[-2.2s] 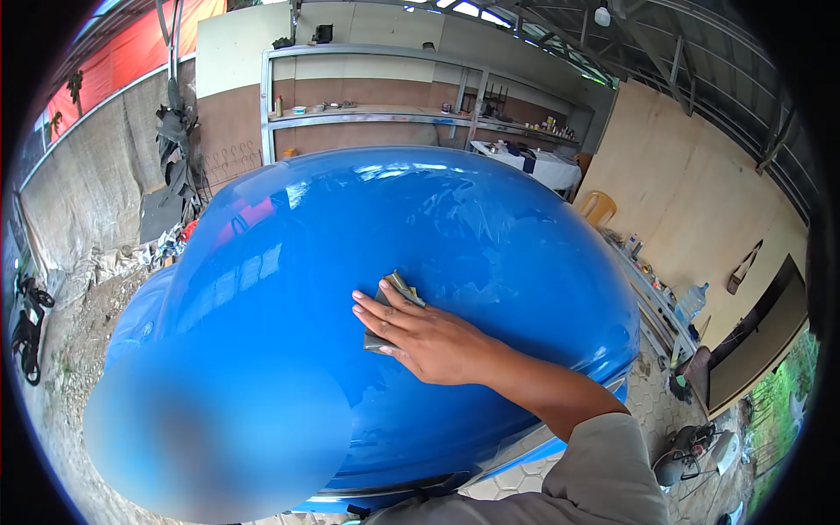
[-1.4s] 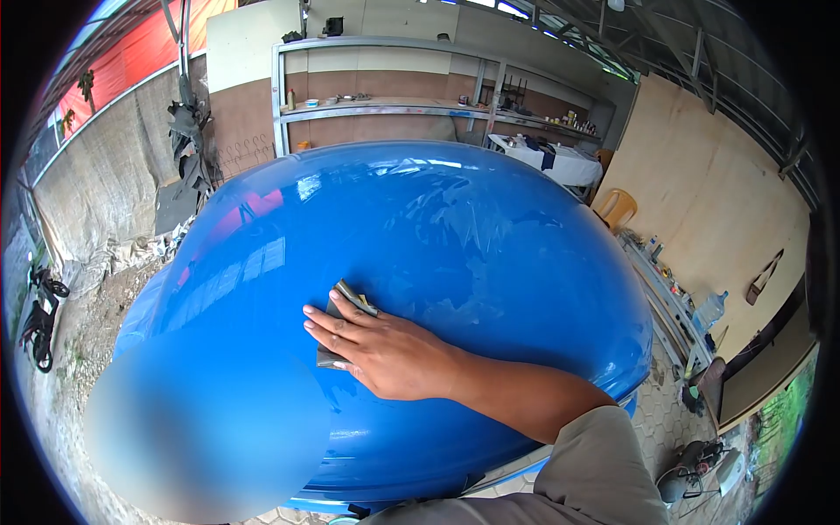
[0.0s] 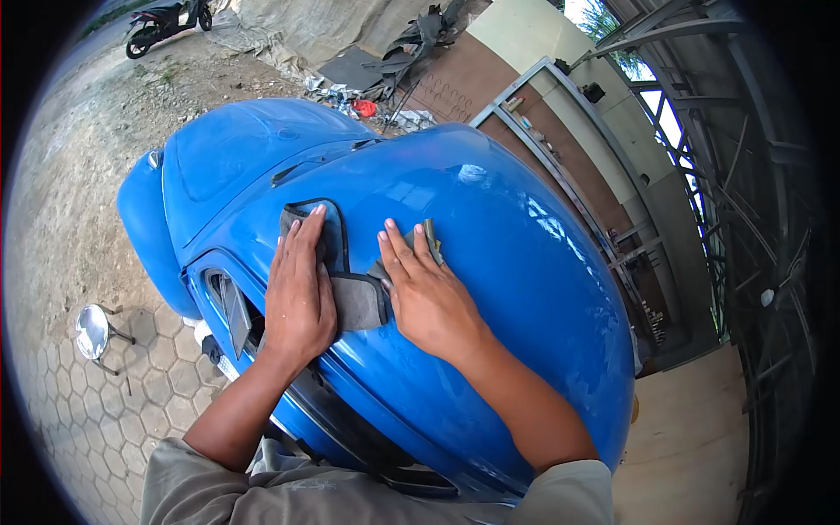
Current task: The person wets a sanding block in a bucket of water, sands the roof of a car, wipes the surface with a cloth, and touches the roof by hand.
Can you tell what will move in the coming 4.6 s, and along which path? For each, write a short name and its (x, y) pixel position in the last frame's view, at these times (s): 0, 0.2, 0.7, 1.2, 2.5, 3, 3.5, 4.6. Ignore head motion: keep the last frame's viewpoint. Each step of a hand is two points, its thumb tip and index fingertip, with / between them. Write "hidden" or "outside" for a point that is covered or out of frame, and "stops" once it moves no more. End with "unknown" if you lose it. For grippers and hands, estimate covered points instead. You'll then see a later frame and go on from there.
folded grey-green sandpaper: (417, 252) (389, 209) (476, 327) (455, 179) (490, 165) (467, 183) (499, 179) (489, 282)
grey and blue microfiber cloth: (336, 273) (333, 259) (341, 273) (330, 255) (337, 256) (344, 259) (342, 260) (343, 273)
left hand: (323, 269)/(320, 213) (338, 280)/(330, 218) (357, 302)/(339, 226) (345, 279)/(309, 206) (341, 279)/(333, 220) (351, 270)/(336, 220) (345, 272)/(338, 221) (344, 283)/(343, 228)
right hand: (390, 284)/(390, 235) (352, 243)/(355, 200) (450, 367)/(445, 311) (430, 186)/(432, 167) (479, 168)/(480, 156) (449, 202)/(439, 176) (483, 185)/(481, 168) (470, 319)/(464, 274)

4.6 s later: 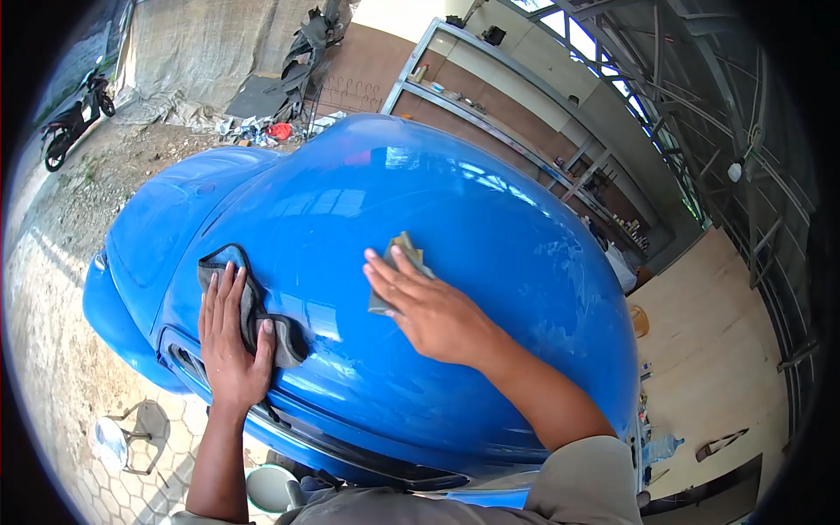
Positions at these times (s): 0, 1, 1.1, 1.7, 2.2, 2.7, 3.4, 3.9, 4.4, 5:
folded grey-green sandpaper: (400, 266) (306, 239) (312, 271) (276, 232) (443, 306) (340, 226) (542, 281) (507, 350) (421, 291) hidden
grey and blue microfiber cloth: (255, 312) (238, 313) (236, 317) (234, 315) (240, 313) (244, 312) (430, 381) (502, 415) (472, 407) (505, 398)
left hand: (261, 321)/(240, 271) (245, 325)/(212, 278) (246, 332)/(208, 284) (243, 332)/(210, 285) (252, 334)/(226, 282) (249, 329)/(226, 284) (426, 413)/(450, 353) (503, 376)/(489, 347) (388, 325)/(416, 269) (424, 260)/(413, 216)
right hand: (395, 310)/(371, 268) (291, 280)/(279, 238) (307, 320)/(285, 273) (265, 279)/(252, 239) (431, 345)/(414, 295) (318, 253)/(317, 217) (562, 272)/(532, 253) (532, 311)/(496, 316) (471, 416)/(452, 392) (501, 386)/(499, 388)

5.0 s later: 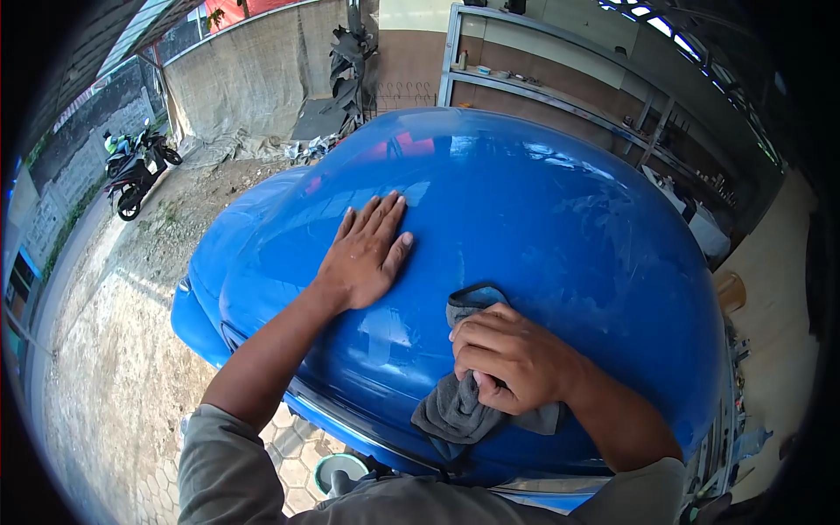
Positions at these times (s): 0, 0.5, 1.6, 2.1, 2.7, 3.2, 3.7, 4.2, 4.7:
grey and blue microfiber cloth: (470, 387) (472, 376) (475, 365) (483, 337) (497, 318) (506, 267) (509, 254) (504, 243) (504, 239)
left hand: (405, 238)/(397, 197) (344, 244)/(333, 205) (381, 284)/(387, 230) (417, 135)/(409, 123) (437, 273)/(458, 220) (440, 149)/(430, 132) (428, 237)/(439, 193) (406, 248)/(414, 198) (391, 152)/(388, 135)
right hand: (482, 373)/(473, 374) (486, 371)/(479, 371) (482, 372)/(478, 370) (482, 375)/(477, 365) (493, 320)/(497, 307) (507, 276)/(491, 235) (498, 254)/(495, 216) (496, 246)/(480, 224) (497, 249)/(479, 218)

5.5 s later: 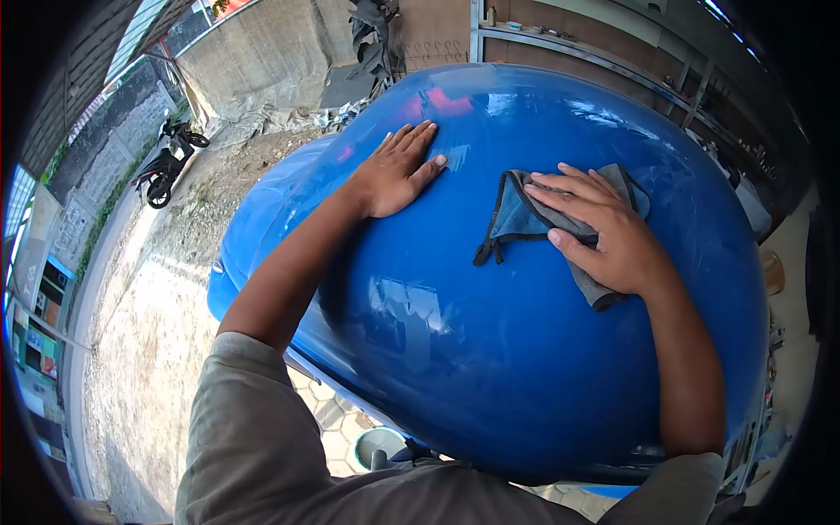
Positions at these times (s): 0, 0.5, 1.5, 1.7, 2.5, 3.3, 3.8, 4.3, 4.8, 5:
grey and blue microfiber cloth: (554, 223) (542, 243) (570, 237) (570, 235) (572, 233) (584, 222) (620, 231) (629, 221) (635, 256) (640, 246)
left hand: (436, 159)/(431, 124) (344, 190)/(343, 157) (435, 200)/(455, 157) (440, 163)/(453, 130) (485, 111)/(489, 92) (512, 107)/(513, 90) (536, 198)/(556, 155) (554, 105)/(540, 84) (573, 132)/(578, 111) (562, 98)/(558, 84)
right hand: (556, 235)/(533, 190) (554, 265)/(512, 230) (572, 251)/(540, 218) (574, 246)/(542, 215) (570, 244)/(542, 209) (578, 231)/(555, 197) (613, 216)/(610, 194) (617, 206)/(617, 187) (615, 224)/(617, 215) (618, 220)/(622, 208)

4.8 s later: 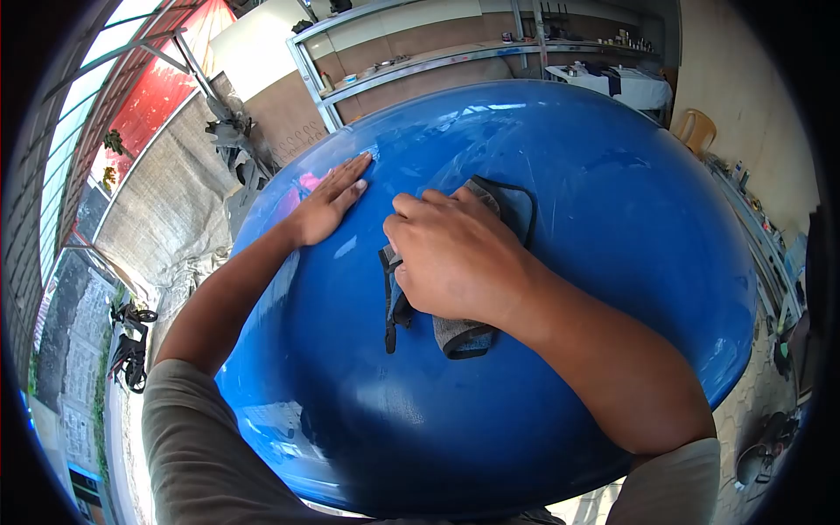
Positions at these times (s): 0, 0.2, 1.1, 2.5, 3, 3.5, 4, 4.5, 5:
folded grey-green sandpaper: hidden hidden hidden hidden hidden (288, 405) (279, 353) (310, 422) (255, 417)
grey and blue microfiber cloth: (457, 273) (457, 259) (473, 253) (460, 260) (444, 273) (441, 271) (446, 266) (434, 279) (385, 370)
left hand: (364, 185)/(368, 156) (365, 145)/(362, 132) (385, 182)/(382, 153) (354, 252)/(342, 207) (363, 416)/(346, 343) (374, 439)/(349, 369) (356, 376)/(327, 311) (392, 461)/(374, 399) (328, 424)/(282, 367)
right hand: (409, 262)/(412, 248) (412, 255)/(415, 238) (430, 231)/(436, 216) (422, 237)/(420, 221) (404, 255)/(397, 240) (411, 252)/(404, 237) (414, 249)/(408, 234) (418, 254)/(407, 242) (385, 360)/(370, 360)

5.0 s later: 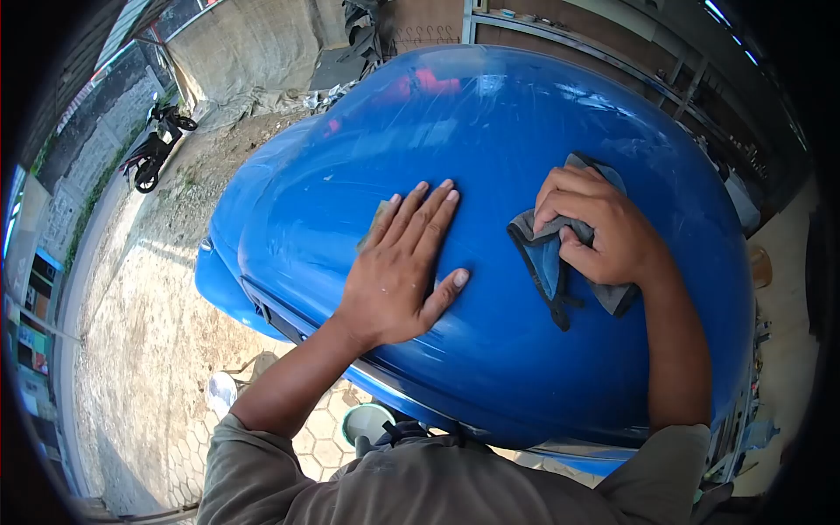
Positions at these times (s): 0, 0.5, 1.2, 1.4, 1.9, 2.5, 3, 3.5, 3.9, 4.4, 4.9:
folded grey-green sandpaper: (375, 226) (331, 222) (285, 219) (275, 219) hidden hidden hidden hidden hidden hidden hidden
grey and blue microfiber cloth: (564, 244) (529, 295) (536, 300) (535, 299) (544, 315) (566, 320) (576, 316) (566, 314) (561, 296) (556, 298) (554, 296)
left hand: (462, 269)/(452, 190) (318, 200)/(304, 162) (302, 181)/(291, 155) (322, 243)/(324, 188) (325, 144)/(327, 120) (372, 122)/(383, 97) (424, 67)/(426, 56) (375, 96)/(386, 80) (395, 73)/(399, 63) (364, 99)/(374, 82) (381, 85)/(388, 71)
right hand: (571, 236)/(555, 229) (512, 299)/(521, 277) (519, 304)/(527, 288) (517, 309)/(522, 290) (534, 327)/(533, 304) (548, 340)/(548, 312) (550, 345)/(551, 318) (548, 338)/(552, 310) (545, 322)/(547, 294) stops

